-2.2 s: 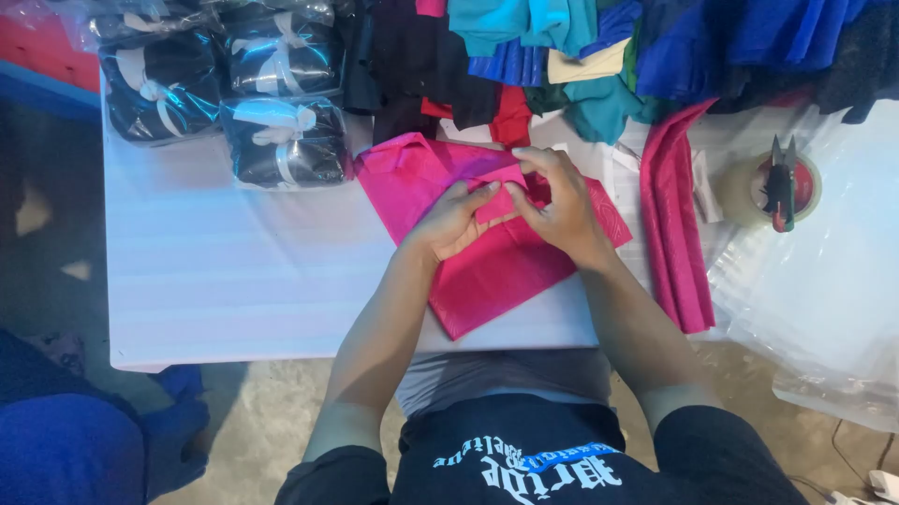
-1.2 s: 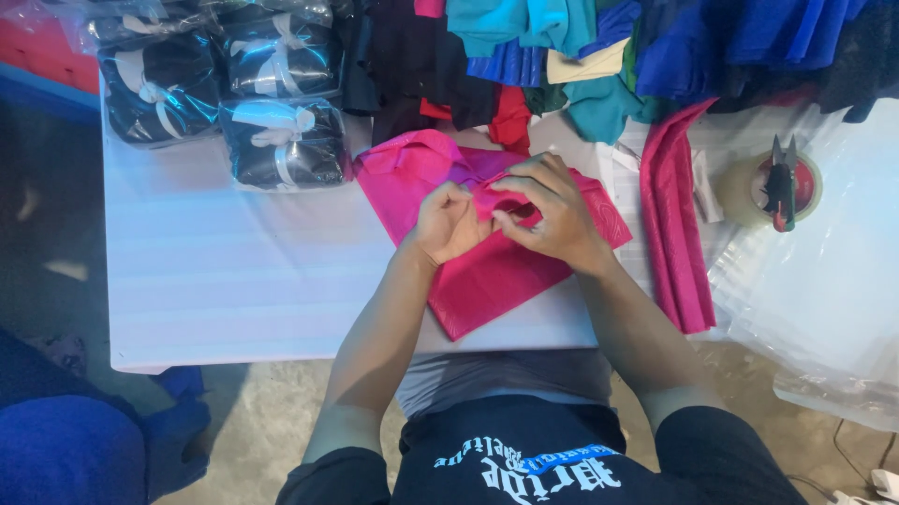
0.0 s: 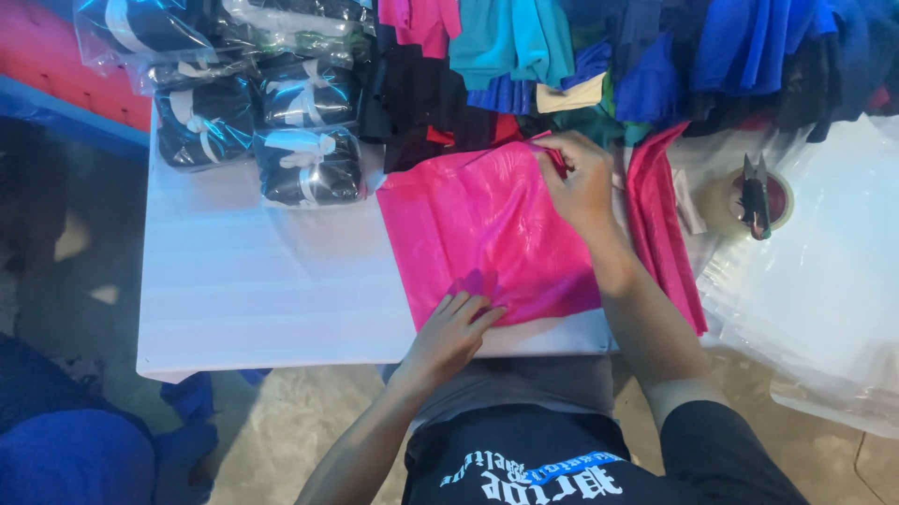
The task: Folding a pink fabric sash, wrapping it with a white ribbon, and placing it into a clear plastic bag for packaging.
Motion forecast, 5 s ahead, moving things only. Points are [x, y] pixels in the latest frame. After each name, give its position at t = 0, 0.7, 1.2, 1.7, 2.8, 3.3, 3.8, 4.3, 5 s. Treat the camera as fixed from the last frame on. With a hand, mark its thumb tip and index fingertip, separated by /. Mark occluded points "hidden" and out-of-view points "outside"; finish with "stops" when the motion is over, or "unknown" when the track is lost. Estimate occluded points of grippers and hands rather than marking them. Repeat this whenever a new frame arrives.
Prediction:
pink fabric piece: [492, 236] [490, 278] [486, 265] [485, 261] [477, 275] [569, 287] [505, 252] [489, 250] [487, 251]
left hand: [477, 331]/[501, 315] [436, 271]/[440, 231] [423, 245]/[410, 205] [474, 396]/[464, 343] [444, 353]/[459, 348] [412, 268]/[408, 239] [391, 307]/[387, 289] [378, 300]/[392, 288] [380, 315]/[384, 309]
right hand: [539, 151]/[533, 143] [539, 272]/[545, 269] [581, 311]/[584, 286] [550, 369]/[552, 329] [540, 344]/[537, 326] [687, 151]/[699, 142] [431, 214]/[423, 191] [527, 286]/[532, 277] [538, 352]/[533, 346]

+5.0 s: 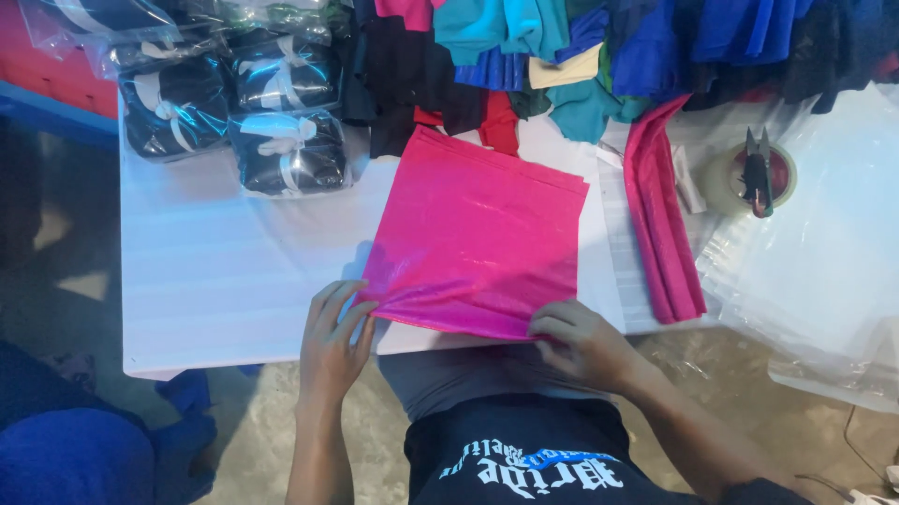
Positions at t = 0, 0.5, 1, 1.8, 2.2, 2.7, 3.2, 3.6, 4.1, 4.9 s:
pink fabric piece: [480, 238] [491, 220] [484, 152] [488, 266] [486, 253] [488, 234] stops
left hand: [371, 308]/[375, 302] [359, 187]/[356, 176] [356, 224]/[361, 216] [413, 372]/[423, 360] [401, 304]/[409, 294] [388, 204]/[394, 198] [406, 231]/[396, 208] [415, 289]/[418, 283] [399, 281]/[411, 277] [397, 259]/[401, 256]
right hand: [534, 340]/[529, 334] [646, 159]/[638, 153] [638, 167]/[629, 169] [580, 338]/[572, 338] [580, 283]/[569, 275] [561, 190]/[555, 183] [545, 231]/[549, 208] [553, 278]/[556, 272] [556, 263]/[554, 259] [561, 241]/[558, 232]

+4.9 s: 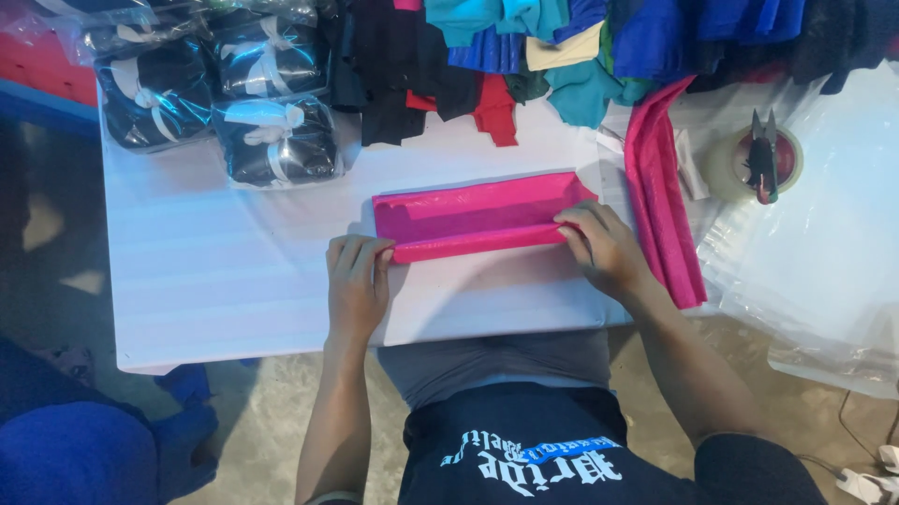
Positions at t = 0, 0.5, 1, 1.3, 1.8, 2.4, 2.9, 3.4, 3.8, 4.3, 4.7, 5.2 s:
pink fabric piece: [480, 217] [476, 210] [478, 208] [482, 208] [489, 208] [480, 210] [479, 207] [486, 233] [418, 241] [385, 240] [381, 230] [379, 227]
left hand: [389, 249]/[393, 245] [388, 198]/[391, 196] [411, 215]/[404, 179] [450, 246]/[434, 194] [455, 250]/[444, 198] [537, 233]/[538, 209] [403, 244]/[409, 226] [399, 273]/[407, 253] [376, 324]/[372, 299] [360, 321]/[337, 298] [423, 327]/[392, 282] [434, 327]/[400, 284]
right hand: [558, 228]/[555, 219] [549, 183]/[550, 179] [530, 201]/[532, 176] [503, 251]/[506, 196] [564, 227]/[578, 184] [558, 247]/[552, 240] [551, 225]/[547, 214] [557, 184]/[550, 178] [400, 161]/[391, 155] [355, 158]/[347, 138] [394, 280]/[347, 247] [383, 217]/[349, 177]

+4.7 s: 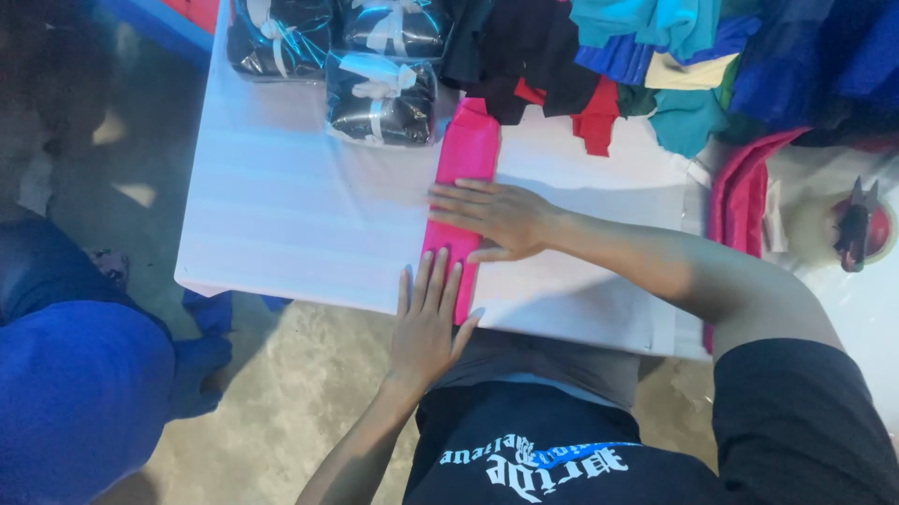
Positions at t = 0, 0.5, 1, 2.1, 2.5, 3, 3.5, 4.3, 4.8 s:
pink fabric piece: [735, 224] [735, 224] [735, 224] [840, 255] [745, 247] [614, 242] [620, 243] [614, 247] [612, 239]
left hand: [482, 313]/[462, 263] [492, 316]/[468, 267] [550, 233]/[560, 194] [772, 253]/[758, 233] [668, 224]/[683, 227] [564, 240]/[575, 216] [560, 231]/[559, 186] [636, 228]/[611, 222] [515, 212]/[529, 197]
right hand: [465, 261]/[430, 218] [471, 198]/[449, 152] [748, 263]/[776, 250] [763, 278]/[791, 263] [686, 261]/[685, 238] [583, 229]/[591, 225] [647, 218]/[630, 219] [633, 248]/[633, 227] [611, 262]/[637, 232]

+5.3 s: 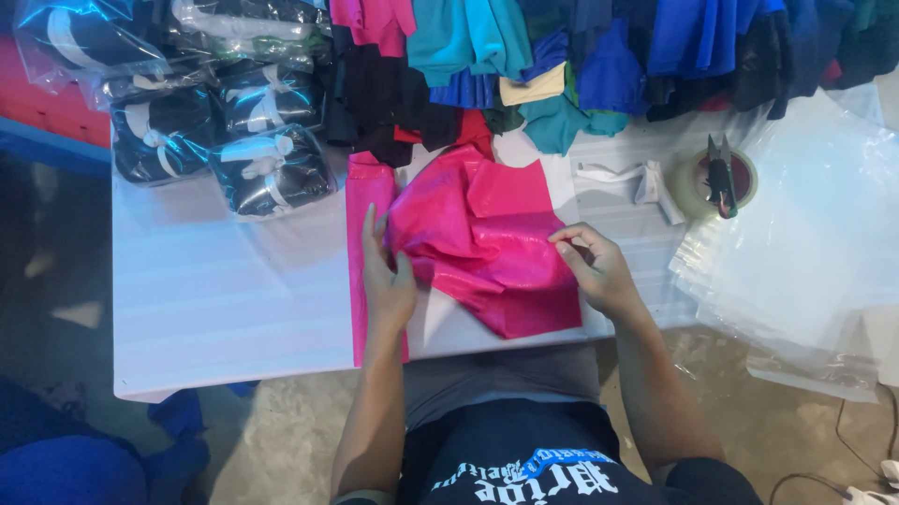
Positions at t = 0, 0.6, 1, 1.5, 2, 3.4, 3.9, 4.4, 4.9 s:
pink fabric piece: [485, 241] [503, 249] [506, 258] [516, 289] [563, 274] [496, 224] [504, 224] [543, 267] [583, 190]
left hand: [403, 263]/[371, 206] [436, 301]/[430, 246] [471, 341]/[404, 291] [473, 370]/[456, 333] [490, 304]/[479, 266] [472, 263]/[427, 249] [463, 269]/[400, 251] [434, 326]/[459, 304] [416, 254]/[401, 276]
right hand: [563, 243]/[551, 240] [596, 253]/[586, 244] [593, 290]/[612, 262] [606, 315]/[590, 303] [667, 211]/[652, 200] [549, 259]/[563, 234] [582, 253]/[592, 226] [653, 267]/[671, 249] [735, 136]/[786, 107]

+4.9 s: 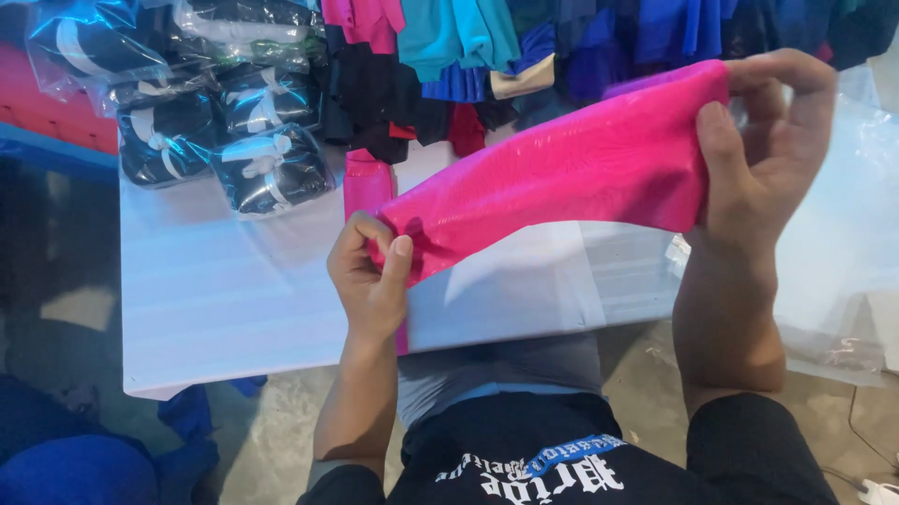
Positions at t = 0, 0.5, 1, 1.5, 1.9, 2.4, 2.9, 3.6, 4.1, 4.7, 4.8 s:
pink fabric piece: [562, 166] [510, 221] [505, 216] [505, 211] [505, 211] [506, 210] [499, 208] [502, 213] stops
left hand: [404, 234]/[391, 258] [452, 314]/[462, 290] [441, 301]/[438, 256] [378, 283]/[389, 255] [394, 262]/[395, 221] [458, 288]/[480, 276] [431, 271]/[464, 259] [407, 294]/[452, 286] [406, 294]/[457, 274] [417, 300]/[457, 276] [420, 300]/[457, 275]
right hand: [708, 108]/[754, 75] [598, 255]/[604, 243] [457, 332]/[462, 290] [473, 300]/[471, 283] [485, 282]/[480, 278] [471, 284]/[477, 275] [459, 319]/[451, 297] [449, 336]/[446, 322] [445, 317]/[447, 319] [465, 294]/[460, 271] [470, 284]/[467, 261]

